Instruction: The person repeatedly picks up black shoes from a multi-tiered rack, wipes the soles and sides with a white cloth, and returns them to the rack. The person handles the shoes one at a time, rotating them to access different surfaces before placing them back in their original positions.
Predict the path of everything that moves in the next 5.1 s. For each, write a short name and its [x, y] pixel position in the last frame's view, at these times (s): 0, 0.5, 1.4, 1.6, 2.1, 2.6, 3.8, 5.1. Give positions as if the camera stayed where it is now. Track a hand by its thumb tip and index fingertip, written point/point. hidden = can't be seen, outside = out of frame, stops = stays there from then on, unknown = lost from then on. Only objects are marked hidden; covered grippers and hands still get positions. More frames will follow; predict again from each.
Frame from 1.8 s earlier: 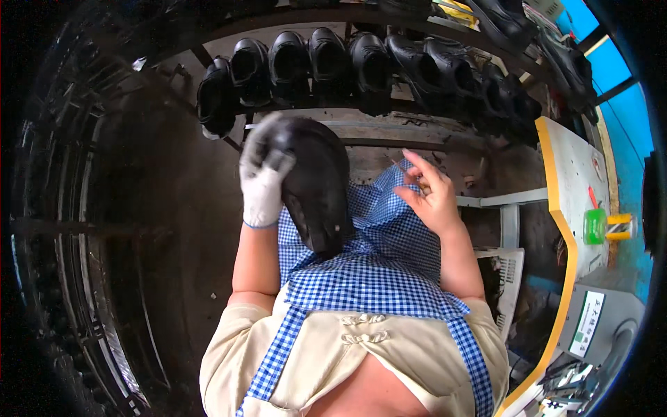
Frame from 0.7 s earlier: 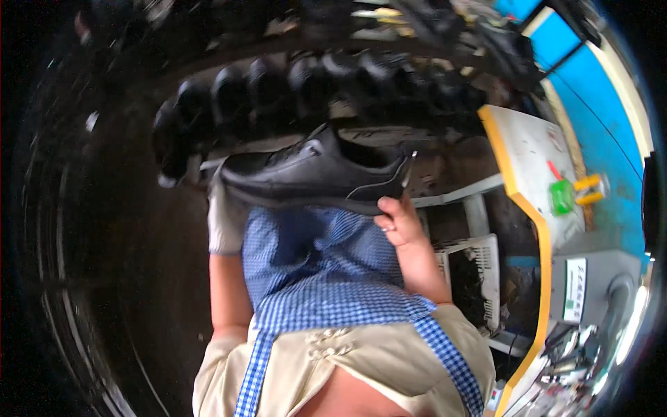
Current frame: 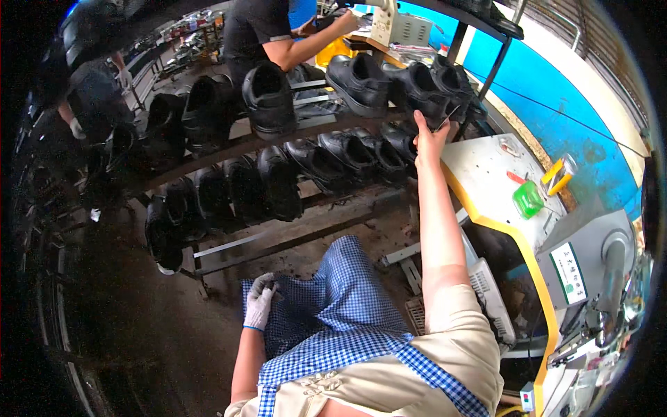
black leather shoe: [359, 83] [360, 82] [344, 223] [290, 259] [271, 269] [270, 267] [266, 276] [396, 107]
thin metal scraping tool: [448, 117] hidden hidden hidden hidden hidden [342, 241] hidden
left hand: [271, 287]/[273, 276] [281, 288]/[281, 278] [268, 277]/[261, 256] [265, 271]/[262, 247] [280, 279]/[283, 265] [248, 282]/[233, 261] [226, 299]/[201, 262] [238, 285]/[242, 271]
right hand: [418, 112]/[437, 112] [359, 115]/[395, 99] [374, 238]/[392, 187] [308, 270]/[309, 220] [297, 288]/[284, 238] [317, 262]/[315, 228] [331, 275]/[337, 246] [398, 156]/[423, 145]

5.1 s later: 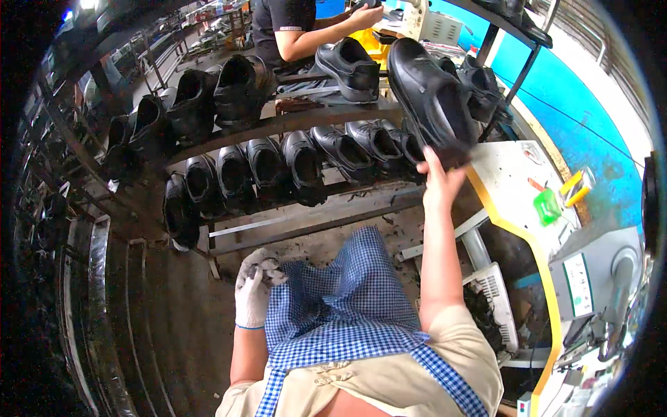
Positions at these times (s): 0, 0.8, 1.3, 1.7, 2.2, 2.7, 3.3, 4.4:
black leather shoe: [430, 101] [413, 86] stops
black leather shoe: [348, 69] [352, 67] [370, 132] [306, 266] [289, 253] [292, 253] [282, 239] [289, 259]
thin metal scraping tool: hidden [361, 90] [441, 187] [330, 254] [318, 248] [339, 268] [341, 226] hidden
left hand: [257, 266]/[262, 252] [272, 277]/[276, 266] [275, 276]/[276, 260] [301, 258]/[298, 240] [304, 267]/[304, 254] [294, 262]/[293, 250] [318, 293]/[315, 283] [247, 249]/[226, 223]
right hand: [429, 150]/[454, 142] [341, 99]/[389, 72] [387, 176]/[435, 139] [324, 274]/[325, 230] [320, 252]/[318, 246] [318, 272]/[317, 264] [345, 244]/[328, 249] [365, 256]/[334, 264]

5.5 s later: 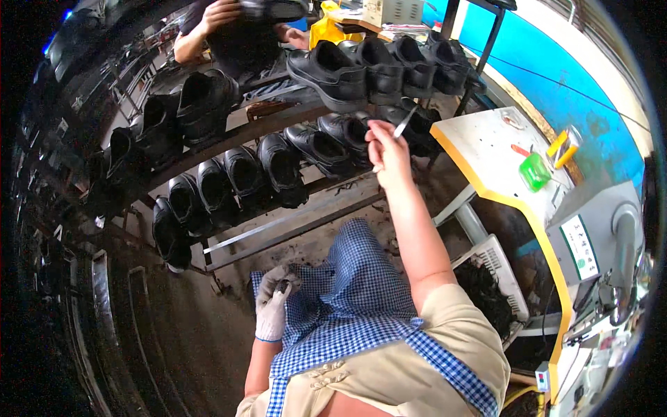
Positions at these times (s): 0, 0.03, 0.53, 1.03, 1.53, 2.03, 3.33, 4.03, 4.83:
black leather shoe: hidden hidden [276, 84] [278, 93] [273, 225] [284, 271] [284, 294] stops
thin metal scraping tool: [404, 122] [409, 122] [318, 100] [292, 85] [315, 164] [338, 238] [298, 256] [292, 256] [298, 255]
left hand: [286, 283]/[283, 269] [286, 284]/[283, 270] [296, 290]/[296, 277] [295, 291]/[296, 277] [234, 220]/[257, 207] [270, 262]/[253, 228] [275, 282]/[261, 250] [280, 282]/[269, 248] [277, 286]/[265, 252]
right hand: [374, 124]/[368, 122] [379, 124]/[375, 121] [311, 116]/[314, 102] [294, 114]/[306, 99] [328, 290]/[326, 275] [318, 258]/[320, 247] [333, 256]/[308, 252] [327, 254]/[305, 254] [333, 253]/[310, 252]

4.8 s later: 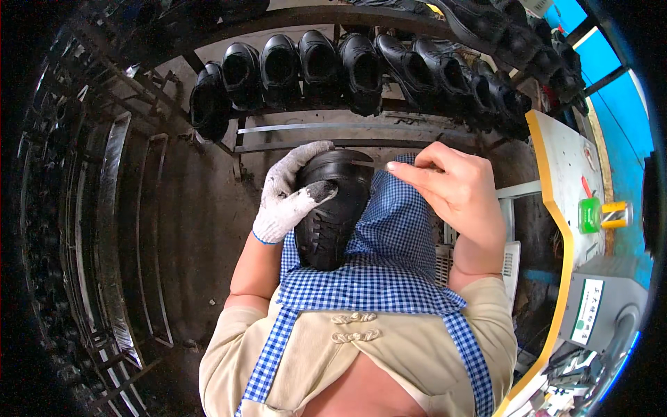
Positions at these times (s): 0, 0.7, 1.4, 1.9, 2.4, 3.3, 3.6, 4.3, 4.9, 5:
black leather shoe: [332, 208] [335, 207] [282, 162] [308, 174] [350, 155] [367, 159] [370, 156] [365, 170] [462, 76] [468, 49]
thin metal scraping tool: [375, 166] [367, 164] [385, 190] [417, 170] [448, 152] [436, 153] [431, 154] hidden hidden hidden
left hand: [334, 193]/[327, 148] [338, 189]/[331, 148] [201, 144]/[233, 117] [225, 143]/[248, 122] [274, 156]/[265, 126] [306, 175]/[324, 165] [319, 179]/[321, 164] [298, 150]/[299, 131] [312, 173]/[320, 160] [311, 180]/[319, 168]
right hand: [415, 182]/[395, 169] [410, 181]/[389, 169] [375, 211]/[385, 154] [375, 216]/[391, 169] [400, 199]/[418, 148] [380, 202]/[420, 128] [376, 188]/[412, 128] [410, 219]/[427, 159] [466, 169]/[483, 136] [464, 131]/[478, 107]

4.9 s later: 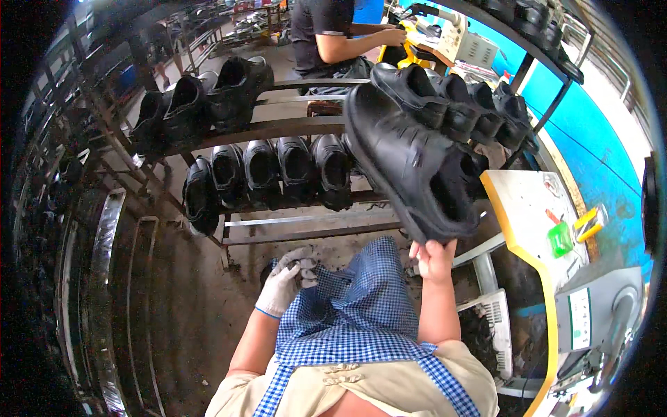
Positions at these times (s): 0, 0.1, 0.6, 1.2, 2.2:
black leather shoe: [410, 167] [413, 142] [370, 103] [365, 97] [362, 97]
thin metal scraping tool: hidden hidden [412, 128] [403, 129] [388, 175]
left hand: [296, 263]/[303, 251] [296, 269]/[302, 258] [300, 280]/[306, 270] [306, 282]/[311, 274] [312, 278]/[317, 270]
right hand: [424, 243]/[435, 212] [417, 212]/[427, 188] [373, 141]/[392, 125] [359, 124]/[384, 112] [369, 176]/[356, 184]

